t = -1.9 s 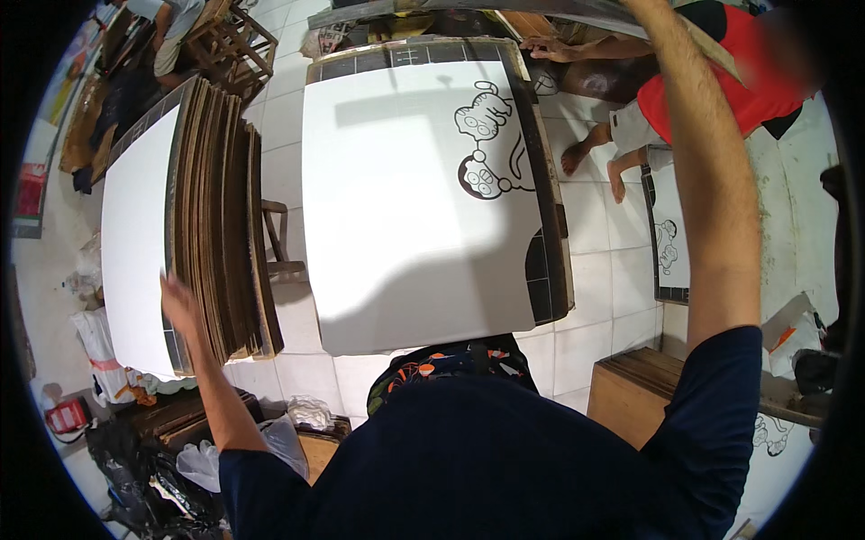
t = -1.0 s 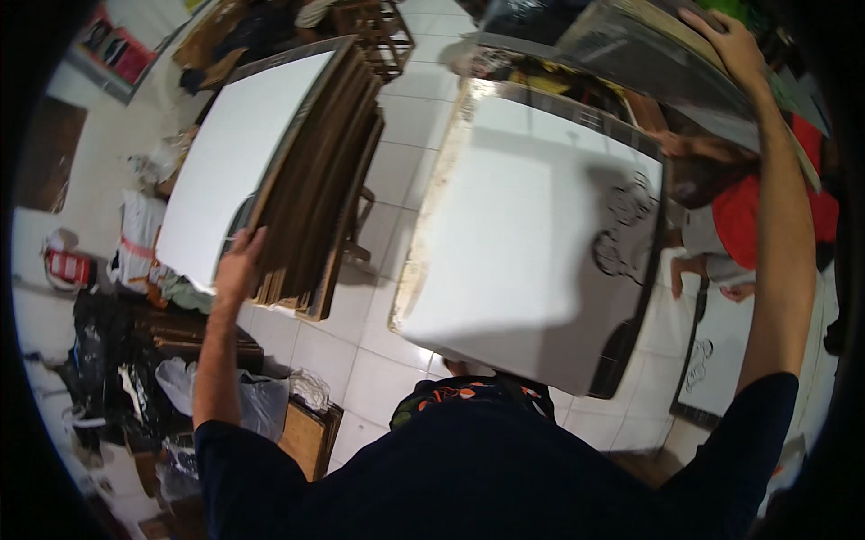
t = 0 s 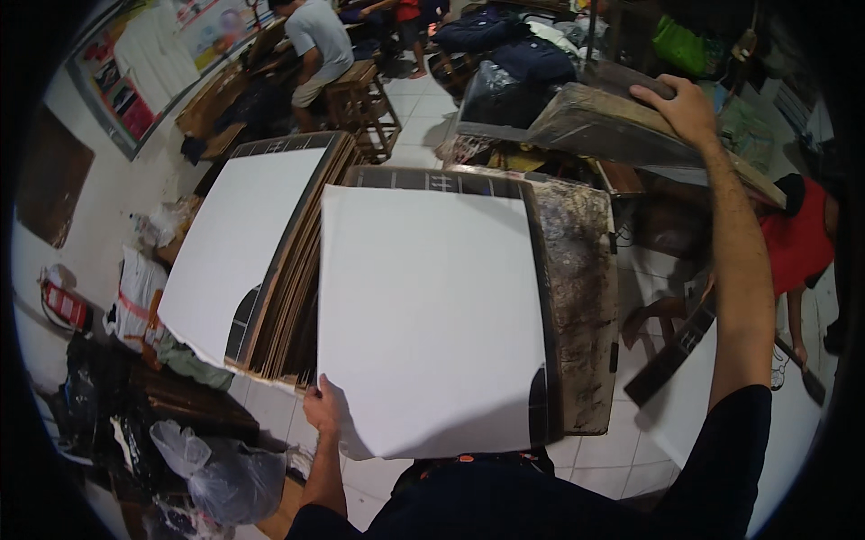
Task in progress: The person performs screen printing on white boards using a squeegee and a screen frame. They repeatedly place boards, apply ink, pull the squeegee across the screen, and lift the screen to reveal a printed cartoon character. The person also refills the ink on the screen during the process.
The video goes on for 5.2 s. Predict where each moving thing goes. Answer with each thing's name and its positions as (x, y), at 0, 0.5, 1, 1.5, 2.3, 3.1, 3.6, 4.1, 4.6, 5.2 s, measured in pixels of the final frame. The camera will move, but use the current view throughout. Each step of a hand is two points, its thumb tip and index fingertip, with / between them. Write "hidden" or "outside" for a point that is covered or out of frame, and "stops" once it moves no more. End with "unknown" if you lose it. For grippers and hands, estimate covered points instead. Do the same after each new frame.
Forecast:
wooden screen printing frame: (615, 132) (651, 134) (642, 134) (647, 169) (593, 288) stops
ink-stained squeegee: (635, 84) (630, 78) hidden hidden (572, 314) (583, 274) (582, 303) (566, 229) (568, 224) (566, 343)
white board with dark edges: (432, 313) (510, 317) (509, 310) (502, 301) stops
left hand: (323, 376)/(323, 396) (404, 369)/(377, 372) (402, 356)/(369, 352) (436, 329)/(403, 310) (510, 373)/(486, 337) (511, 373)/(491, 331) (514, 373)/(494, 331) (516, 381)/(494, 337) (516, 380)/(495, 336) (523, 367)/(499, 327)
right hand: (635, 91)/(659, 84) (632, 79)/(657, 82) (630, 60)/(657, 72) (627, 121)/(653, 122) (567, 318)/(570, 310) (578, 272)/(581, 263) (579, 302)/(580, 294) (567, 236)/(564, 225) (567, 230)/(566, 218) (565, 355)/(563, 335)

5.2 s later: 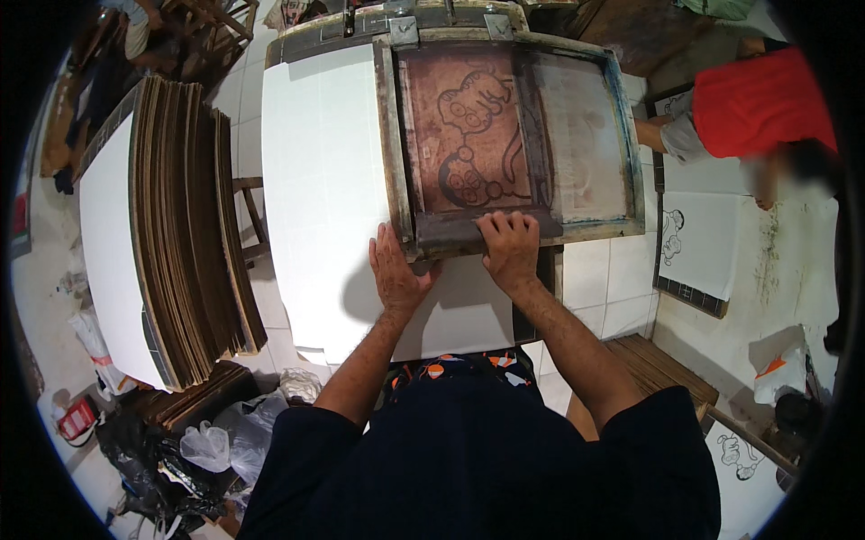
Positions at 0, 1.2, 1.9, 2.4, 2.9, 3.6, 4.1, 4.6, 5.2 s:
wooden screen printing frame: (507, 142) (510, 147) (517, 139) (583, 45) outside outside outside outside outside
ink-stained squeegee: (487, 225) (480, 123) (498, 238) outside hidden hidden hidden hidden hidden
white board with dark edges: (111, 243) (111, 243) (111, 243) (111, 243) (117, 241) (198, 261) (218, 255) (336, 219) (410, 205)
left hand: (439, 260)/(390, 225) (430, 271)/(385, 233) (430, 260)/(382, 220) (266, 179)/(187, 139) (175, 353)/(165, 341) (182, 391)/(172, 408) (194, 402)/(211, 407) (236, 344)/(252, 356) (317, 321)/(293, 324)
right hand: (489, 239)/(480, 217) (476, 130)/(476, 116) (503, 248)/(496, 230) outside unknown

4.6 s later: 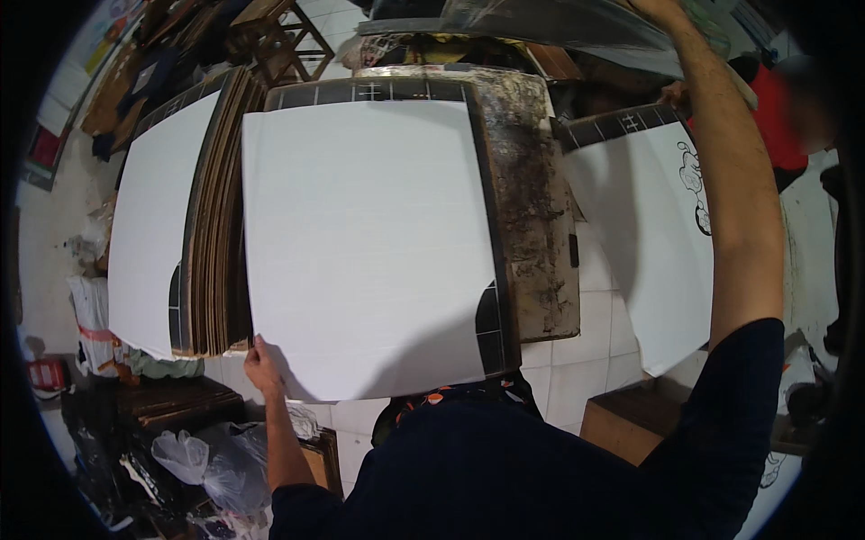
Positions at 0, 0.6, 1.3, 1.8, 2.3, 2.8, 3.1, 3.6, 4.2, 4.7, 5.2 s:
wooden screen printing frame: (568, 24) (560, 28) (568, 35) (572, 34) (559, 164) (537, 180) (535, 179) (531, 183) (529, 186) (536, 181) (541, 181)
ink-stained squeegee: hidden hidden hidden hidden (544, 213) (523, 221) (518, 187) (507, 136) (506, 131) (519, 243) (528, 214)
white board with dark edges: (376, 243) (445, 238) (440, 230) (441, 224) (413, 227) stops
left hand: (257, 336)/(269, 355) (349, 324)/(321, 328) (347, 307)/(314, 315) (351, 303)/(317, 303) (449, 225)/(470, 227) (471, 278)/(440, 236) (472, 283)/(437, 241) (469, 294)/(435, 247) (468, 289)/(436, 244) (467, 277)/(436, 235) (462, 270)/(437, 227)
right hand: outside outside outside outside (517, 224)/(539, 205) (514, 228)/(518, 215) (509, 194)/(515, 184) (510, 143)/(502, 130) (506, 138)/(501, 122) (526, 259)/(519, 238) (524, 217)/(524, 205)

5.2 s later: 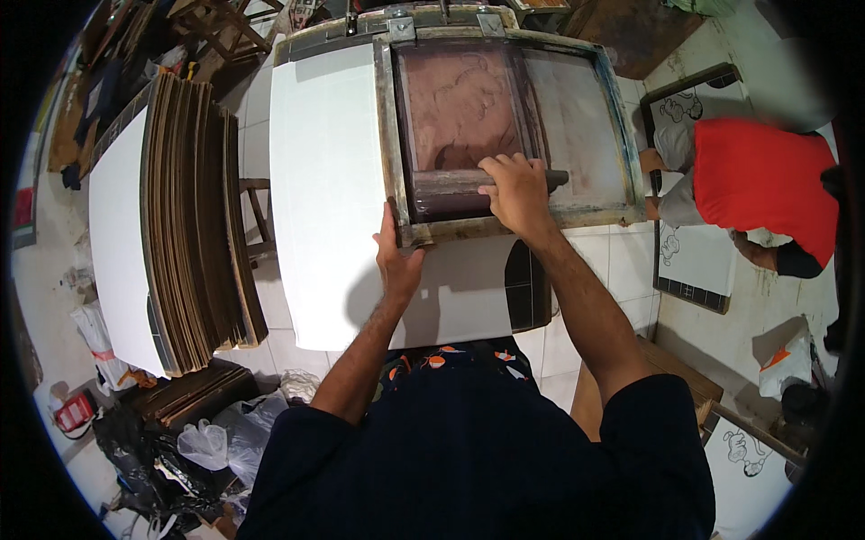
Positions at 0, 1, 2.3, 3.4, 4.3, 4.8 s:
wooden screen printing frame: (508, 135) (499, 129) outside outside outside outside
ink-stained squeegee: (489, 182) (470, 76) hidden outside hidden hidden
white board with dark edges: (119, 232) (119, 232) (119, 232) (131, 267) (292, 229) (406, 186)
left hand: (421, 247)/(385, 204) (422, 259)/(387, 218) (254, 162)/(191, 118) (193, 336)/(186, 302) (215, 359)/(227, 360) (307, 274)/(288, 280)
right hand: (485, 185)/(483, 171) (473, 83)/(464, 68) outside unknown

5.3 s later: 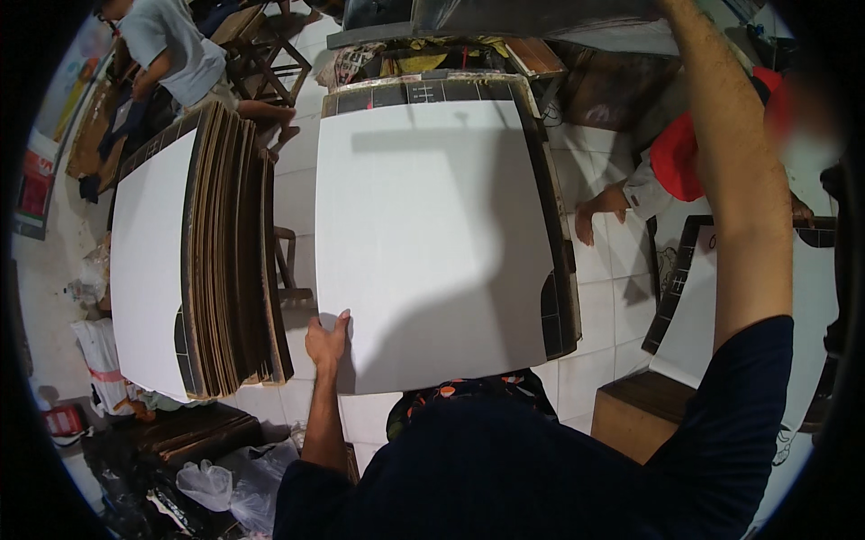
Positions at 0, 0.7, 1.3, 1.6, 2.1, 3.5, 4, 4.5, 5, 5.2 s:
wooden screen printing frame: (541, 19) (552, 17) (536, 181) (527, 181) (521, 189) (522, 191) (521, 191) (522, 185) (536, 186) (556, 158)
ink-stained squeegee: hidden hidden (522, 242) (515, 218) (486, 121) (507, 186) (495, 147) (513, 260) (524, 248) (556, 204)
white board with dark edges: (435, 240) (438, 233) (405, 242) stops
left hand: (347, 313)/(319, 323) (351, 298)/(317, 295) (439, 264)/(464, 268) (469, 296)/(431, 257) (472, 302)/(430, 263) (470, 305)/(431, 263) (472, 304)/(431, 262) (472, 288)/(432, 253) (467, 280)/(432, 239) (484, 244)/(420, 195)
right hand: outside outside (504, 254)/(517, 234) (509, 223)/(512, 212) (483, 128)/(482, 116) (509, 193)/(504, 180) (494, 154)/(489, 140) (518, 275)/(511, 253) (517, 260)/(521, 241) (515, 216)/(551, 184)

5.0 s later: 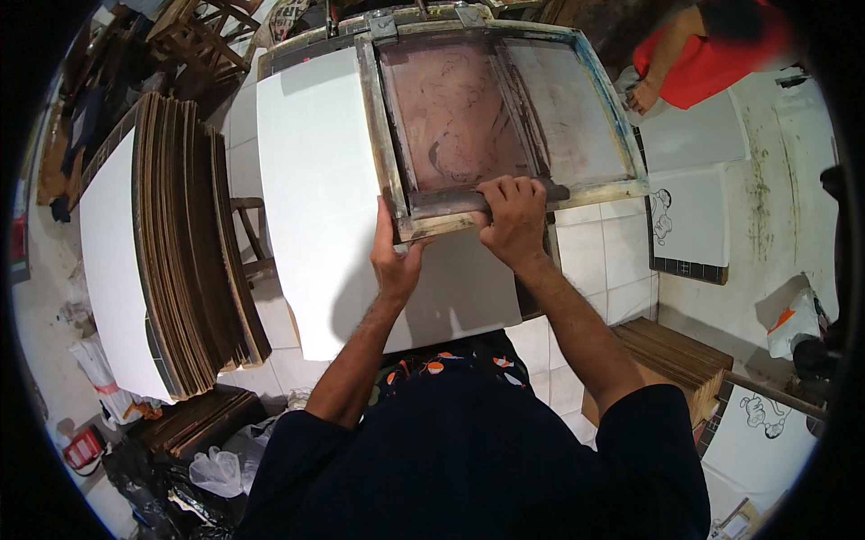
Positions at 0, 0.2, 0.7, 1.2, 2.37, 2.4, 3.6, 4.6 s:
wooden screen printing frame: (497, 124) (510, 85) outside outside outside outside (470, 125) (420, 226)
ink-stained squeegee: (487, 198) (513, 144) hidden hidden hidden hidden (445, 206) (393, 315)
left hand: (426, 238)/(378, 197) (427, 202)/(342, 154) (311, 183)/(257, 160) (325, 314)/(293, 309) (359, 207)/(324, 186) (369, 199)/(333, 174) (428, 225)/(438, 210) (469, 338)/(449, 333)
right hand: (480, 212)/(482, 190) (461, 166)/(505, 122) outside unknown

